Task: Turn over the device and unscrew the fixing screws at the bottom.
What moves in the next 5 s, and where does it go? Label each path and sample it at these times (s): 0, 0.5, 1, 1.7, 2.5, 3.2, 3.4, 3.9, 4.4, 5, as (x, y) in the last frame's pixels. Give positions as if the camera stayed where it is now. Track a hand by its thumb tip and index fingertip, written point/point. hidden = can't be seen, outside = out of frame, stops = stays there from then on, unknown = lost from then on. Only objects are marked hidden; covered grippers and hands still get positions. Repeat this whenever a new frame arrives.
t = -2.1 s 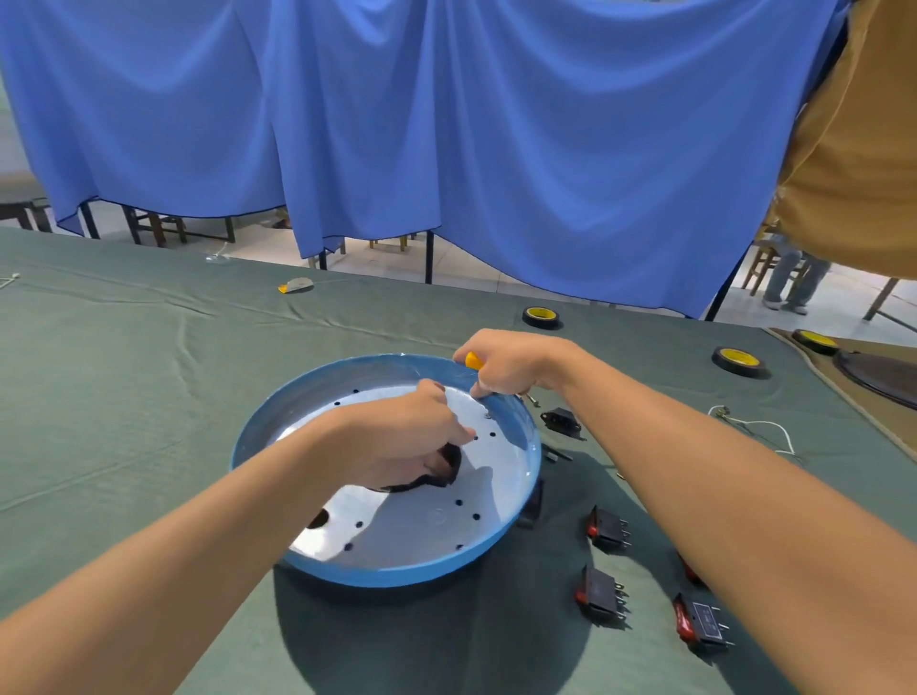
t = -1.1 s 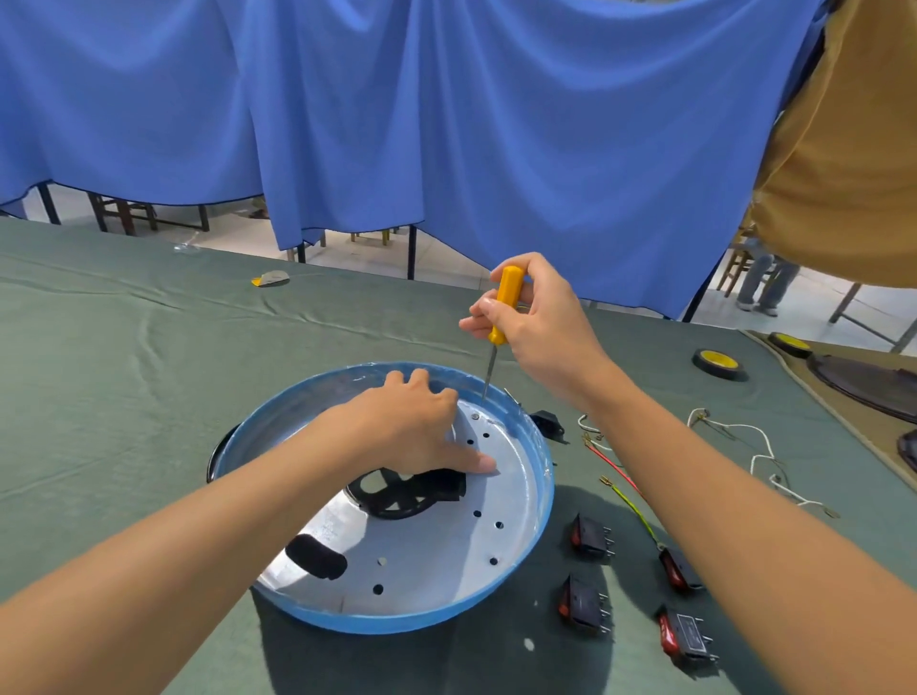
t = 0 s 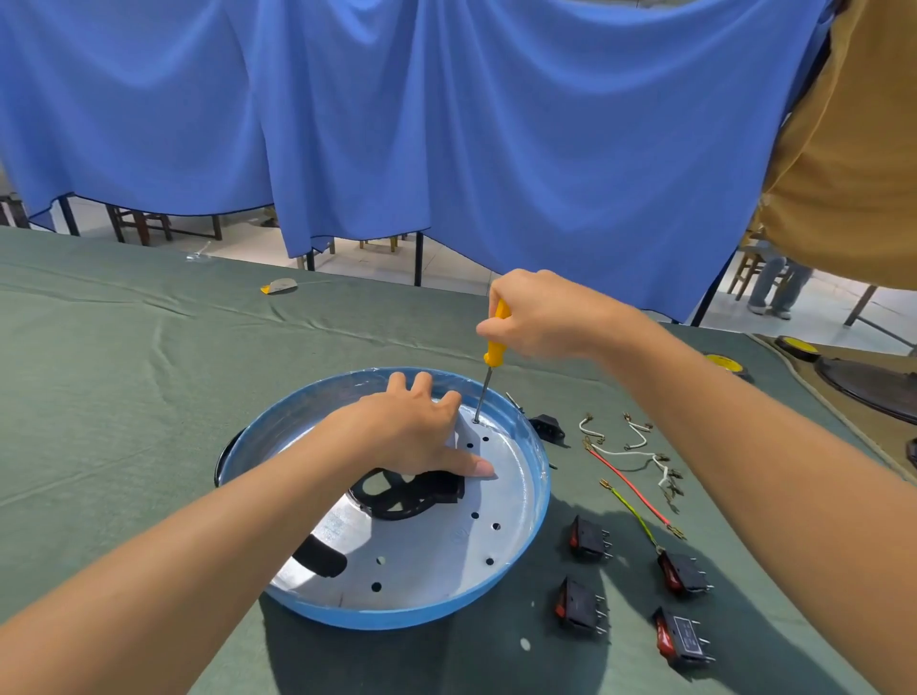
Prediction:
yellow-handled screwdriver: (494, 354) (492, 359) (490, 360) (490, 361) (497, 367) (501, 364) stops
left hand: (493, 475)/(450, 412) (493, 474)/(444, 411) (492, 471)/(450, 397) (493, 474)/(456, 389) (490, 473)/(456, 386) (493, 471)/(457, 382) (490, 472)/(455, 382) (490, 473)/(455, 381) (489, 476)/(453, 390) (491, 474)/(448, 396)
right hand: (482, 324)/(506, 328) (445, 331)/(508, 341) (457, 331)/(489, 330) (477, 335)/(481, 339) (467, 342)/(517, 364) (455, 329)/(528, 351) (481, 352)/(524, 357) (470, 336)/(532, 367) (507, 369)/(511, 366) (489, 347)/(529, 363)

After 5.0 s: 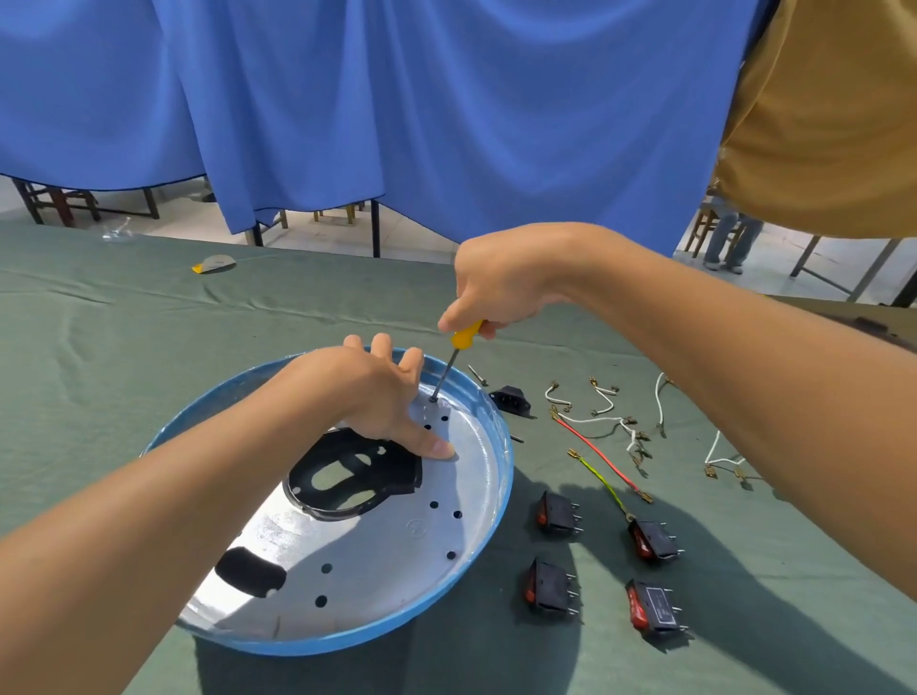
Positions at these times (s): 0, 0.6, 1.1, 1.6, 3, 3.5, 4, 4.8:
yellow-handled screwdriver: (463, 338) (445, 335) (445, 333) (442, 332) (445, 327) (445, 324) (444, 329) (459, 266)
right hand: (441, 319)/(486, 333) (392, 294)/(471, 327) (412, 295)/(464, 303) (401, 303)/(445, 300) (423, 295)/(439, 292) (402, 287)/(449, 294) (416, 298)/(428, 302) (447, 287)/(443, 297)

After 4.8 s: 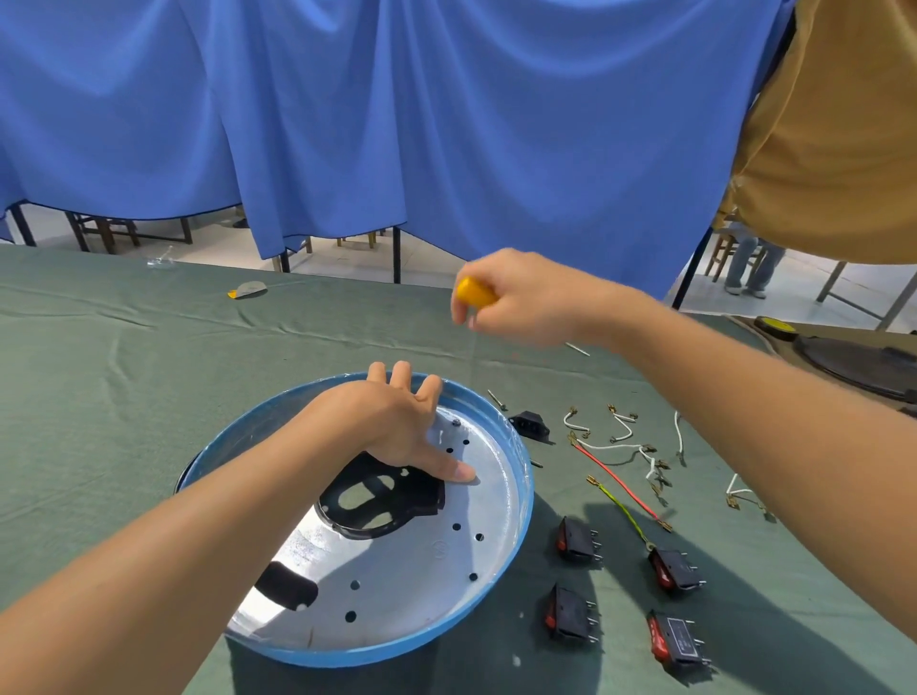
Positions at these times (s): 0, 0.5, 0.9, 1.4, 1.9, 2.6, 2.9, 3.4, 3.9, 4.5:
yellow-handled screwdriver: (481, 298) (464, 395) (452, 408) (446, 407) (453, 297) (470, 341) (467, 346) stops
left hand: (473, 480)/(433, 390) (475, 476)/(436, 396) (474, 475)/(440, 396) (473, 474)/(423, 397) (474, 476)/(422, 392) (474, 478)/(422, 402) (474, 476)/(422, 401) (473, 476)/(418, 407) stops
right hand: (470, 317)/(467, 326) (444, 431)/(459, 412) (444, 422)/(451, 408) (450, 438)/(451, 409) (443, 316)/(428, 314) (450, 308)/(453, 280) (447, 316)/(455, 295) (441, 306)/(478, 316) (446, 323)/(461, 319) (449, 320)/(452, 323)

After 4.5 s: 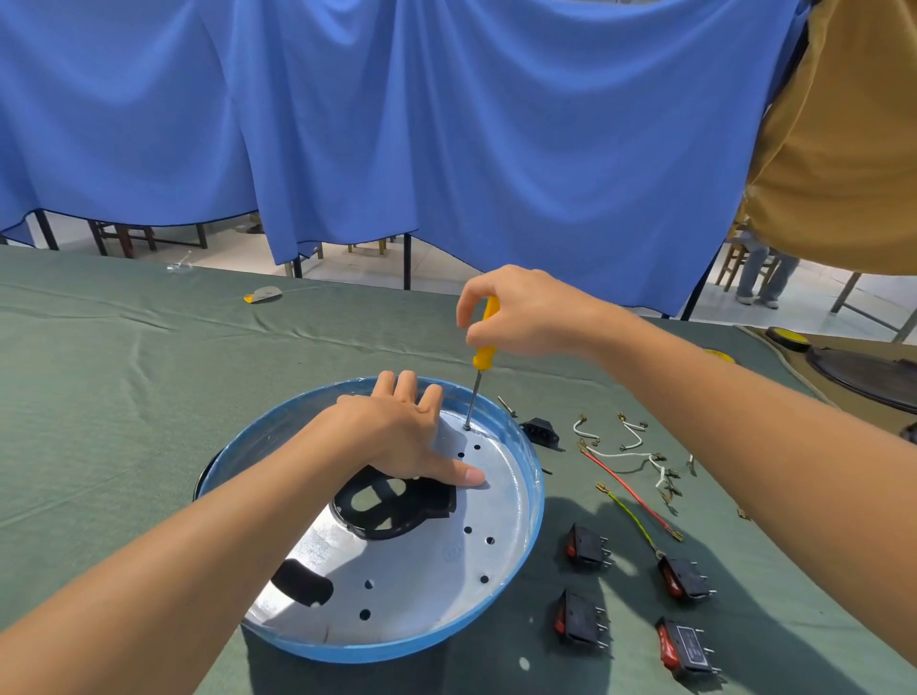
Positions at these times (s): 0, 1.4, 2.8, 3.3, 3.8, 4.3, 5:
yellow-handled screwdriver: (483, 358) (481, 357) (484, 357) (484, 359) (482, 366) (490, 363) (573, 307)
small metal screw: (467, 428) (467, 428) (465, 429) (465, 429) (463, 431) (465, 426) (476, 405)
left hand: (486, 483)/(429, 415) (485, 481)/(430, 411) (484, 482)/(427, 414) (484, 483)/(429, 417) (463, 439)/(466, 429) (469, 426)/(471, 424) (477, 381)/(480, 387)
right hand: (463, 327)/(465, 330) (459, 327)/(473, 332) (455, 331)/(476, 333) (467, 321)/(470, 317) (454, 341)/(466, 335) (473, 355)/(480, 353) (547, 264)/(559, 277)

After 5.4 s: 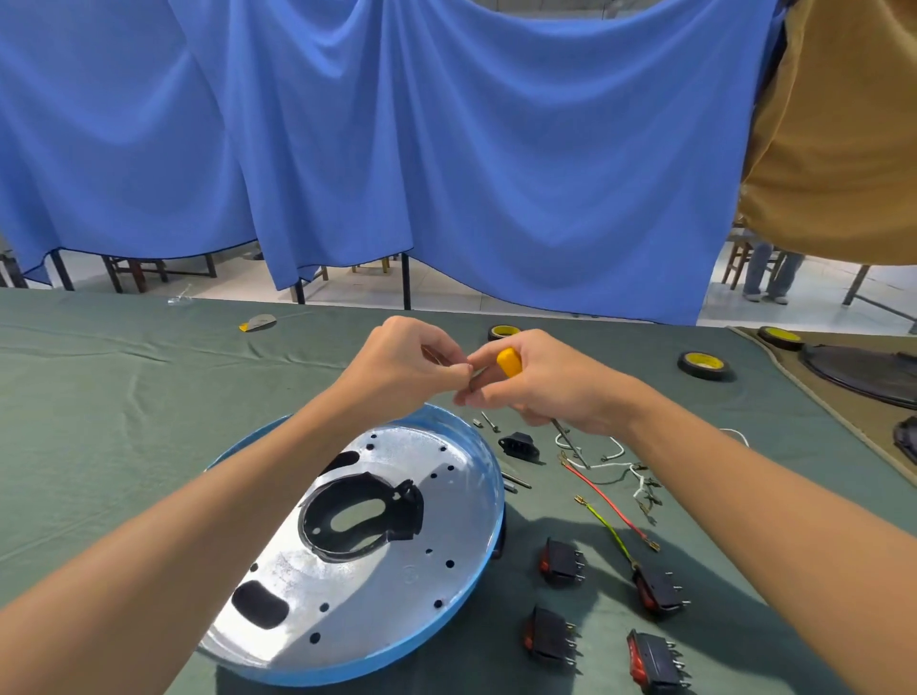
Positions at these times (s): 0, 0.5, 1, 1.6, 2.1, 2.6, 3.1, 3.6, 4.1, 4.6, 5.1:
round blue metal pan with holes: (344, 567) (339, 569) (316, 583) (298, 590) (273, 562) (270, 528) (251, 528) (249, 592) (254, 596) stops
black plastic base ring: (357, 517) (357, 517) (357, 517) (357, 517) (357, 517) (350, 572) (334, 585) outside stops
yellow-handled screwdriver: (524, 381) (527, 393) (483, 411) (470, 420) (501, 484) (489, 458) (474, 455) (498, 534) (417, 462) (469, 447) (498, 520)
small metal screw: (473, 373) (500, 430) hidden hidden hidden hidden hidden hidden hidden hidden hidden
left hand: (469, 370)/(471, 372) (411, 428)/(436, 432) (380, 419)/(394, 430) (363, 414)/(384, 424) (299, 397)/(315, 401) (276, 385)/(292, 373) (273, 390)/(287, 377) (326, 420)/(338, 425) (316, 419)/(336, 417) (325, 413)/(346, 408) (319, 405)/(328, 410)
right hand: (474, 403)/(456, 386) (497, 416)/(502, 429) (462, 442)/(480, 452) (461, 442)/(472, 463) (448, 491)/(478, 499) (412, 439)/(448, 433) (400, 425)/(433, 415) (424, 552)/(444, 555) (436, 470)/(437, 480) (470, 469)/(486, 465) (461, 471)/(482, 474)

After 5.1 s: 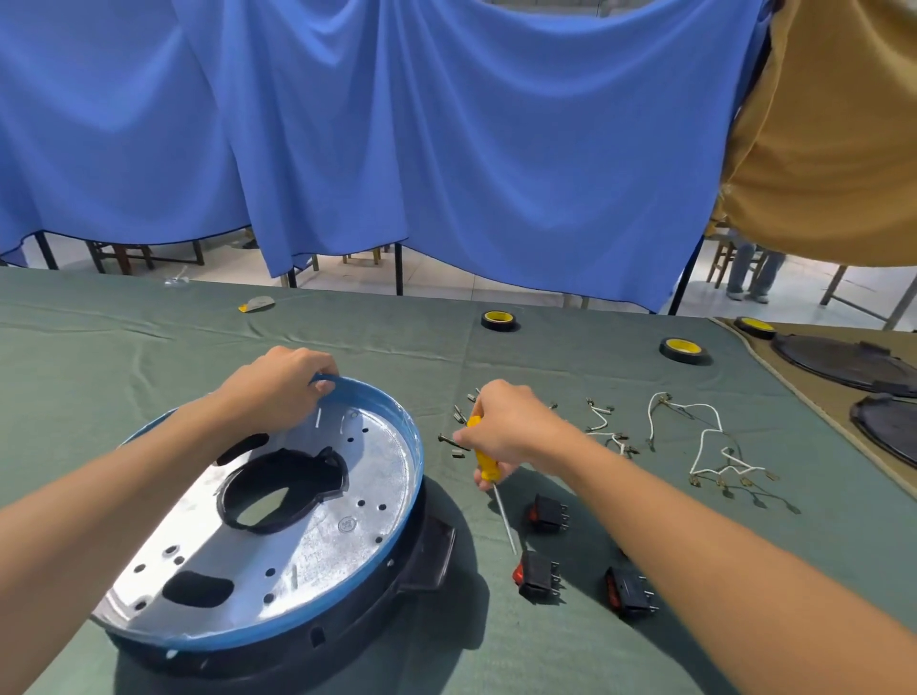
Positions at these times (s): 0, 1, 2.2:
round blue metal pan with holes: (269, 542) (420, 340) (378, 368)
yellow-handled screwdriver: (491, 477) (489, 517) (489, 517)
left hand: (325, 375)/(333, 380) (300, 354)/(310, 352) (303, 374)/(285, 390)
right hand: (458, 436)/(477, 438) (504, 330)/(498, 376) (393, 417)/(417, 431)

